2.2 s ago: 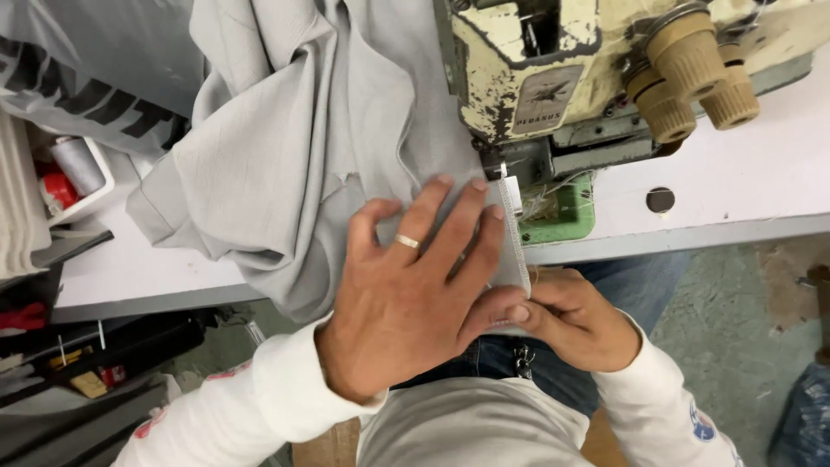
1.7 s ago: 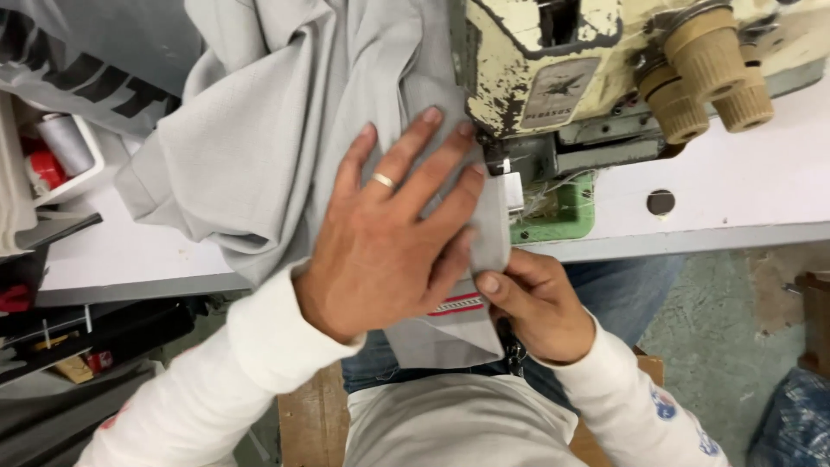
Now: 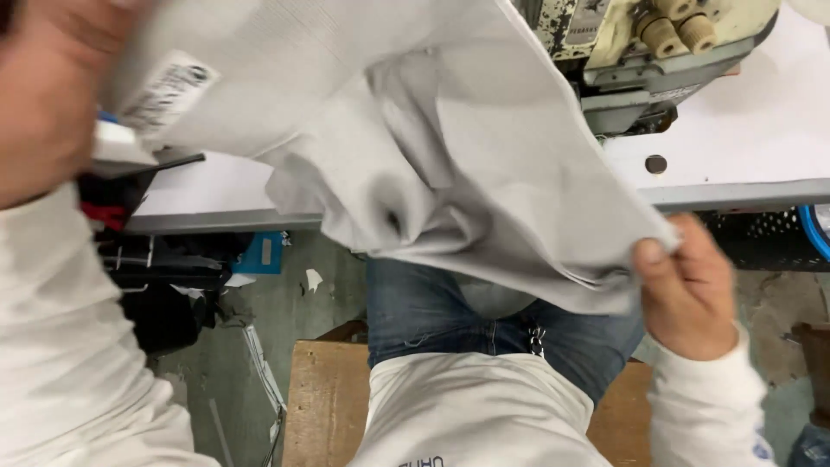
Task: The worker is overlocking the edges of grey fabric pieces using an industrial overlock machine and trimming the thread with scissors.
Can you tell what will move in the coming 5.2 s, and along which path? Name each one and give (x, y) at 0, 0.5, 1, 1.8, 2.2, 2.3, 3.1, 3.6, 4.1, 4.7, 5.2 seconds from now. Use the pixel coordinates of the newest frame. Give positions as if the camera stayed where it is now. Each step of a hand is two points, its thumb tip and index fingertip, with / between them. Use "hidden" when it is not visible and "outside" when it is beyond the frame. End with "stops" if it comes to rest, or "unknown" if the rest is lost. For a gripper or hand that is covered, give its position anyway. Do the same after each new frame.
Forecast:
large grey garment with red trim: (389, 143) (416, 168) (453, 203) (408, 303) (464, 347) stops
small triangular grey fabric piece: hidden hidden hidden (334, 242) (334, 242) (335, 214) (475, 91) (512, 97) (496, 86) (494, 95) (491, 87)

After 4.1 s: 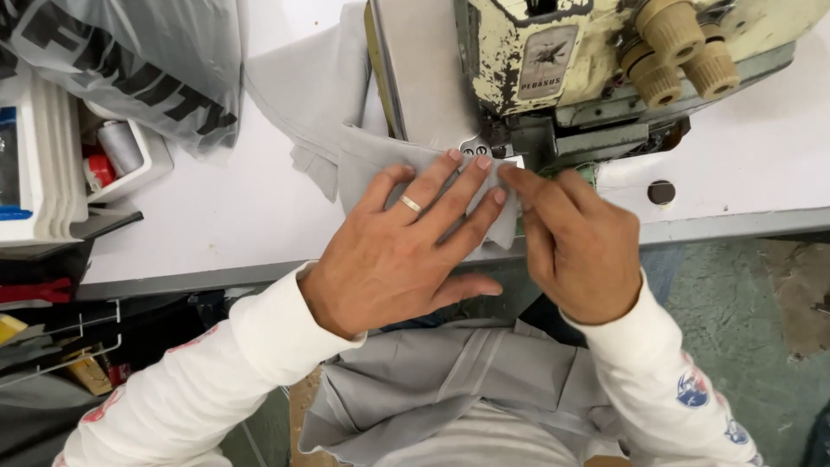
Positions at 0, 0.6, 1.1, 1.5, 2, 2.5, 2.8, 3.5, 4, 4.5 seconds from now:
small triangular grey fabric piece: (409, 195) (416, 188) (411, 179) (412, 174) (416, 151) (402, 110) (377, 130) (380, 210) (373, 171) (391, 170)
left hand: (504, 287)/(498, 191) (531, 288)/(501, 170) (526, 290)/(499, 172) (508, 297)/(491, 194) (497, 278)/(495, 173) (484, 230)/(486, 125) (413, 99)/(385, 12) (434, 264)/(427, 197) (446, 208)/(453, 215) (488, 265)/(485, 207)
right hand: (537, 204)/(511, 173) (544, 205)/(553, 211) (516, 222)/(513, 194) (511, 225)/(508, 198) (520, 213)/(514, 184) (535, 208)/(539, 173) (545, 269)/(543, 243) (470, 237)/(458, 240) (475, 225)/(466, 238) (491, 230)/(475, 230)

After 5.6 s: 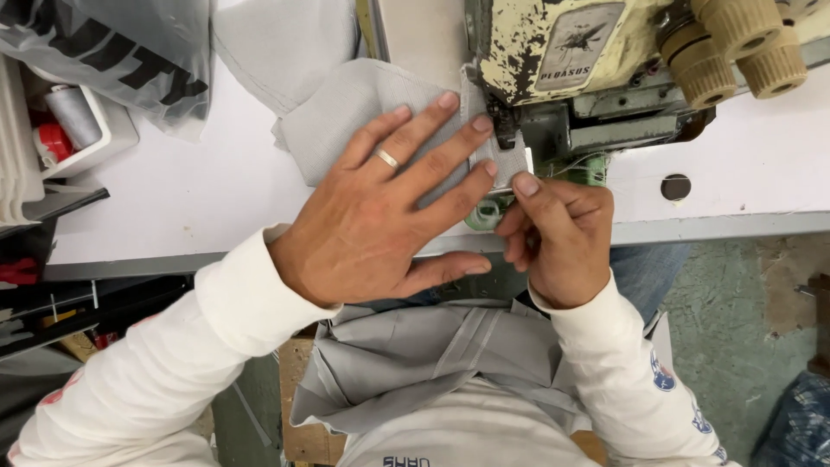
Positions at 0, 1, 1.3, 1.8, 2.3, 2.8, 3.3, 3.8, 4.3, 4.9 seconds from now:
small triangular grey fabric piece: (389, 136) (426, 223) (594, 213) (158, 91) (215, 133) stops
small triangular grey fabric piece: (283, 45) (283, 45) (283, 45) (285, 53) (325, 166) (353, 206) (392, 171) (397, 201) (404, 191) (408, 179)
left hand: (495, 269)/(494, 173) (459, 285)/(454, 227) (535, 340)/(525, 269) (134, 111)/(129, 62) (268, 171)/(271, 165) (266, 161)/(250, 107) (488, 229)/(533, 213) (472, 252)/(478, 217) (502, 291)/(498, 188) (488, 294)/(488, 197)
right hand: (520, 177)/(500, 227) (468, 253)/(459, 220) (623, 158)/(629, 187) (285, 212)/(290, 170) (439, 326)/(444, 246) (465, 249)/(470, 244) (470, 225)/(478, 211) (503, 205)/(517, 226) (573, 190)/(542, 171) (506, 229)/(510, 195)

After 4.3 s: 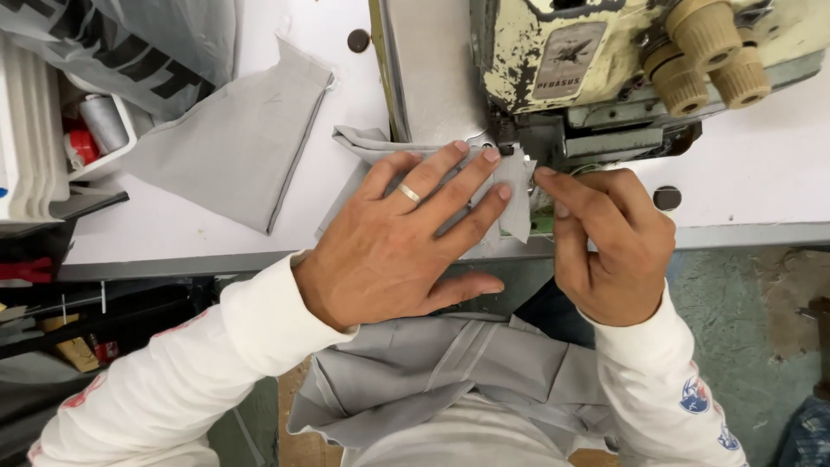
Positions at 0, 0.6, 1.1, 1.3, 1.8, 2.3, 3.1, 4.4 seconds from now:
small triangular grey fabric piece: (415, 195) (420, 182) (419, 155) (412, 128) (380, 130) (377, 183) (405, 164) (401, 134)
left hand: (507, 287)/(504, 191) (494, 289)/(495, 199) (485, 256)/(495, 159) (478, 224)/(492, 131) (389, 71)/(364, 56) (428, 292)/(421, 212) (463, 239)/(471, 212) (494, 264)/(492, 173)
right hand: (573, 195)/(545, 177) (511, 231)/(514, 198) (519, 210)/(519, 180) (531, 214)/(535, 183) (502, 283)/(495, 266) (466, 240)/(454, 245) (492, 236)/(479, 244) (524, 174)/(541, 231)

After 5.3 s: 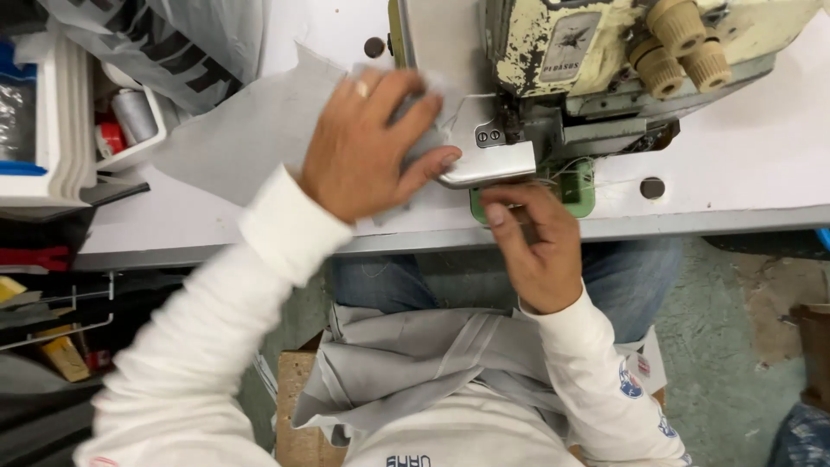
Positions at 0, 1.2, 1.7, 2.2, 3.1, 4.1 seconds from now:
large grey garment with red trim: (428, 359) (428, 359) (428, 359) (826, 463) hidden hidden
small triangular grey fabric piece: (246, 136) (404, 404) (403, 345) (608, 379) outside outside
small triangular grey fabric piece: (402, 130) (619, 276) (598, 325) (653, 422) outside outside
left hand: (459, 158)/(440, 112) (426, 370)/(438, 376) (435, 352)/(441, 343) (628, 405)/(635, 395) outside outside
right hand: (493, 209)/(488, 199) (673, 248)/(742, 229) (620, 301)/(611, 291) (716, 401)/(724, 405) outside outside

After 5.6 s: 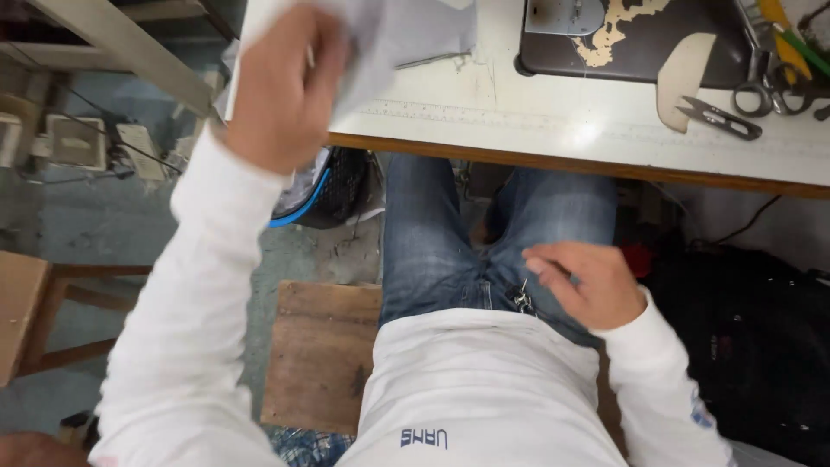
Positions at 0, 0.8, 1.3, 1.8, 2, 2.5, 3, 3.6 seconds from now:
small triangular grey fabric piece: hidden (329, 353) (267, 94) outside stops
small triangular grey fabric piece: (434, 29) outside (415, 5) outside outside outside (463, 29) outside
right hand: (532, 264)/(525, 250) (468, 51)/(454, 45) (481, 17)/(486, 53) (504, 1)/outside (485, 6)/outside outside (591, 32)/(620, 20) (560, 34)/(559, 13)

